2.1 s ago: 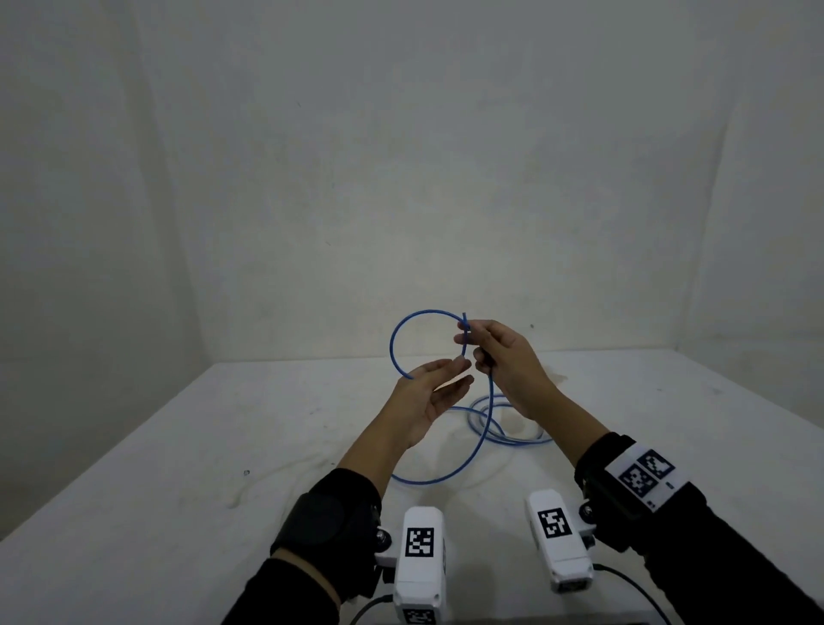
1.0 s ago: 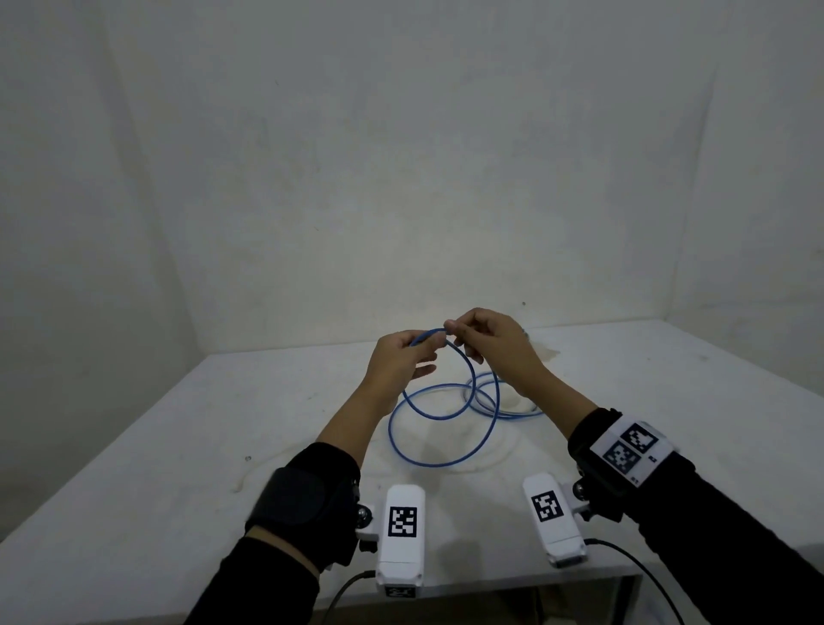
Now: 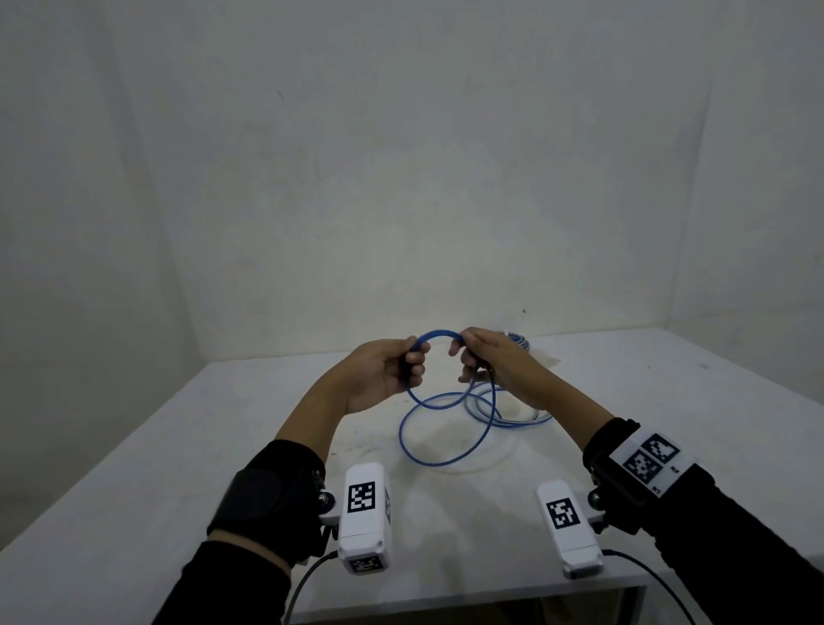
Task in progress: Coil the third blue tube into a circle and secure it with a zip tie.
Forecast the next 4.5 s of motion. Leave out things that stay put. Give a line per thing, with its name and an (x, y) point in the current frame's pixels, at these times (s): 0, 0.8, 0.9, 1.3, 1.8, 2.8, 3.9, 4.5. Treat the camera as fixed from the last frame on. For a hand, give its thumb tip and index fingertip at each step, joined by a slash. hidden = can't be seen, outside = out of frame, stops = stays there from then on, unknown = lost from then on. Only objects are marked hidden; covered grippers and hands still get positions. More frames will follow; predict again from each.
blue tube: (444, 396) (416, 308) (412, 310) (425, 338) (420, 329) (439, 309) (466, 378) (457, 386)
left hand: (415, 338)/(430, 349) (338, 272)/(351, 275) (330, 270)/(342, 273) (325, 281)/(337, 284) (351, 294)/(360, 297) (443, 316)/(462, 312) (450, 323)/(444, 349) (443, 321)/(432, 345)
right hand: (463, 330)/(450, 354) (434, 392)/(436, 389) (437, 387)/(440, 367) (464, 381)/(435, 374) (466, 372)/(466, 362) (442, 325)/(443, 259) (474, 308)/(467, 307) (474, 328)/(462, 351)

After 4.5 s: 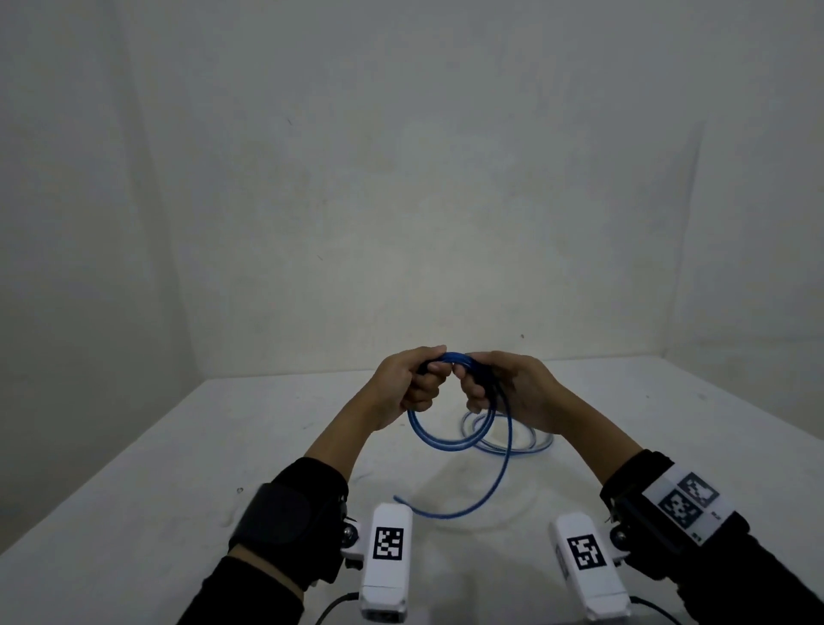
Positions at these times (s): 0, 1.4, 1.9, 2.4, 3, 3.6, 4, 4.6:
blue tube: (453, 412) (473, 384) (466, 404) (393, 433) (235, 441) (265, 453) (333, 419) (403, 435)
white zip tie: hidden hidden hidden hidden hidden (313, 497) (379, 411) (407, 413)
left hand: (441, 347)/(429, 370) (418, 366)/(442, 363) (426, 373)/(456, 385) (364, 391)/(364, 409) (210, 401)/(215, 425) (243, 416)/(248, 442) (316, 389)/(325, 413) (392, 398)/(399, 421)
right hand: (471, 354)/(459, 377) (498, 335)/(498, 362) (479, 351)/(487, 375) (401, 376)/(407, 404) (312, 486)/(300, 485) (325, 499)/(331, 492) (401, 417)/(405, 419) (405, 411)/(405, 412)

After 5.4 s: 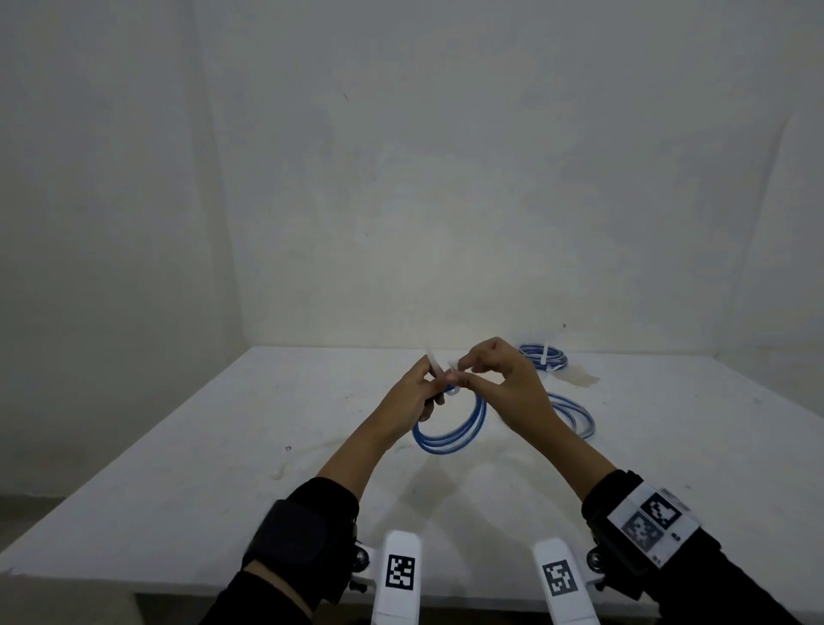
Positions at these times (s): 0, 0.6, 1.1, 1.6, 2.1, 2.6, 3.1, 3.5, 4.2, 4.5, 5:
blue tube: (449, 419) (463, 424) (469, 422) (472, 429) (477, 431) (480, 440) (497, 447) (507, 442) (516, 452) (516, 459) (516, 460)
white zip tie: (443, 370) (459, 372) (465, 366) (470, 367) (478, 376) (489, 390) (502, 392) (494, 387) (506, 390) stops
left hand: (450, 370)/(456, 372) (452, 368)/(459, 379) (451, 370)/(460, 345) (453, 375)/(460, 353) (462, 377)/(466, 357) (470, 379)/(481, 362) (484, 382)/(500, 373) (487, 381)/(493, 395) (492, 381)/(501, 400) (502, 384)/(508, 398) (502, 391)/(493, 404)
right hand: (449, 377)/(454, 370) (461, 362)/(467, 365) (466, 358)/(471, 347) (473, 359)/(477, 343) (475, 360)/(480, 353) (476, 364)/(481, 363) (492, 362)/(500, 361) (486, 359)/(493, 356) (505, 340)/(506, 344) (499, 349)/(507, 349) (499, 357)/(505, 358)

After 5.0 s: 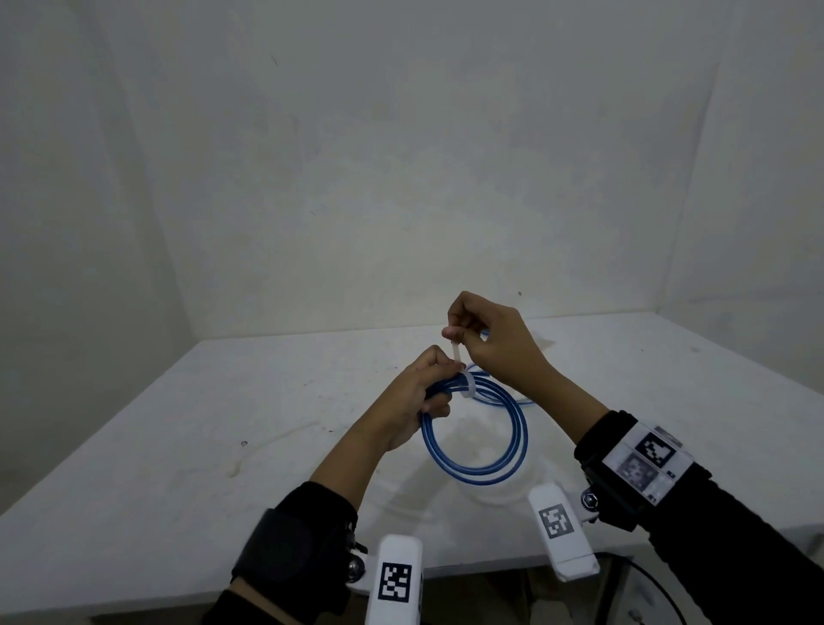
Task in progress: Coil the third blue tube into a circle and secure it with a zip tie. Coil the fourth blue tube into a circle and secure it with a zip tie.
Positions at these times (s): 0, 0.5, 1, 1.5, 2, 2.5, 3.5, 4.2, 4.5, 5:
blue tube: (474, 429) (477, 436) (484, 445) (464, 431) (433, 396) (457, 372) (499, 290) (498, 313) stops
white zip tie: (461, 365) (465, 353) (470, 362) (479, 358) (495, 372) (498, 399) (504, 316) (500, 325) stops
left hand: (457, 363)/(449, 376) (464, 371)/(450, 384) (476, 379)/(462, 392) (460, 388)/(471, 384) (435, 352)/(442, 356) (481, 333)/(474, 322) (455, 360)/(447, 354) (454, 361)/(446, 359) (448, 381)/(450, 372) (496, 388)/(486, 375)
right hand: (452, 329)/(458, 329) (464, 308)/(465, 311) (462, 319)/(470, 323) (485, 311)/(492, 318) (503, 352)/(505, 345) (481, 375)/(479, 372) (498, 289)/(516, 298) (522, 315)/(523, 312) (493, 390)/(501, 385) (498, 348)/(502, 345)

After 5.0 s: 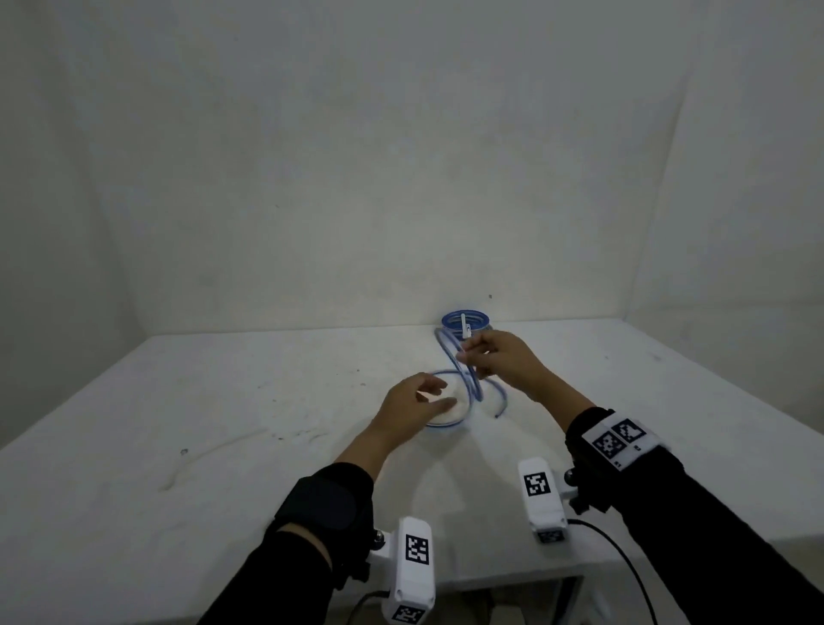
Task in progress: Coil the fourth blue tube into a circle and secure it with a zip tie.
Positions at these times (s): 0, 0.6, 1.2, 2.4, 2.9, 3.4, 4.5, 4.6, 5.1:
pale blue tube: (461, 383) (451, 378) (434, 368) (441, 385) (437, 396) (435, 387) (431, 397) stops
left hand: (454, 397)/(445, 383) (414, 340)/(430, 337) (372, 296)/(387, 291) (410, 304)/(395, 298) (416, 317)/(419, 321) (403, 315)/(406, 312) (408, 321)/(420, 345) (413, 325)/(426, 345) (409, 330)/(424, 334)
right hand: (458, 356)/(462, 352) (467, 297)/(469, 311) (468, 315)/(446, 327) (435, 316)/(425, 337) (426, 313)/(431, 321) (441, 315)/(433, 340) (429, 317)/(429, 346) (424, 321)/(427, 347) (422, 314)/(419, 346)

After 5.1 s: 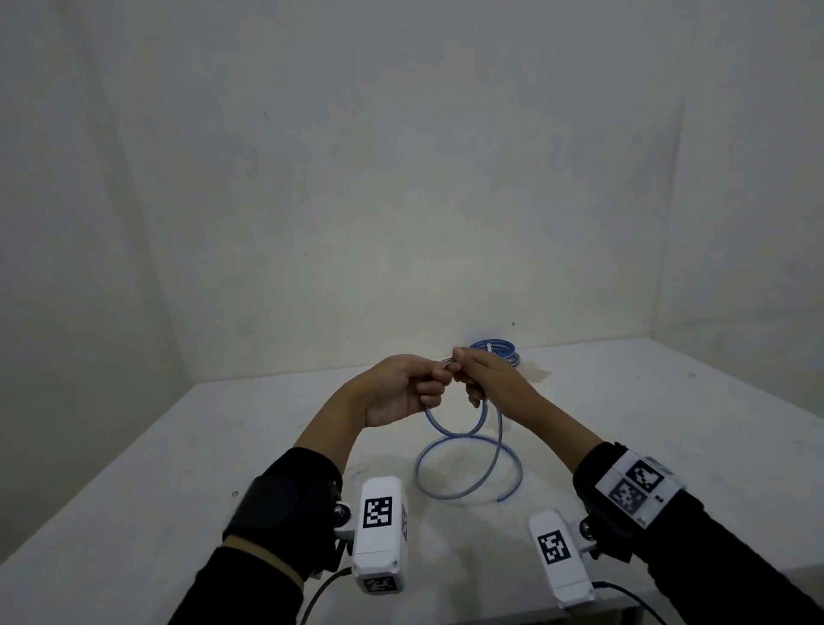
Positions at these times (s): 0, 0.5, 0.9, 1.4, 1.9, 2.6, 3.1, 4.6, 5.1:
pale blue tube: (467, 432) (445, 364) (419, 350) (413, 372) (423, 354) (431, 326) (466, 350) (441, 361) (450, 358)
left hand: (443, 364)/(457, 367) (364, 307)/(376, 311) (349, 309)/(359, 307) (360, 316)/(368, 315) (392, 320)/(398, 320) (446, 328)/(466, 333) (448, 335)/(470, 349) (408, 315)/(410, 333) (421, 317)/(436, 338)
right hand: (453, 348)/(453, 379) (446, 389)/(449, 360) (438, 422)/(441, 403) (463, 358)/(449, 368) (469, 313)/(457, 314) (455, 295)/(439, 282) (459, 313)/(455, 303) (475, 317)/(464, 338) (482, 313)/(481, 339)

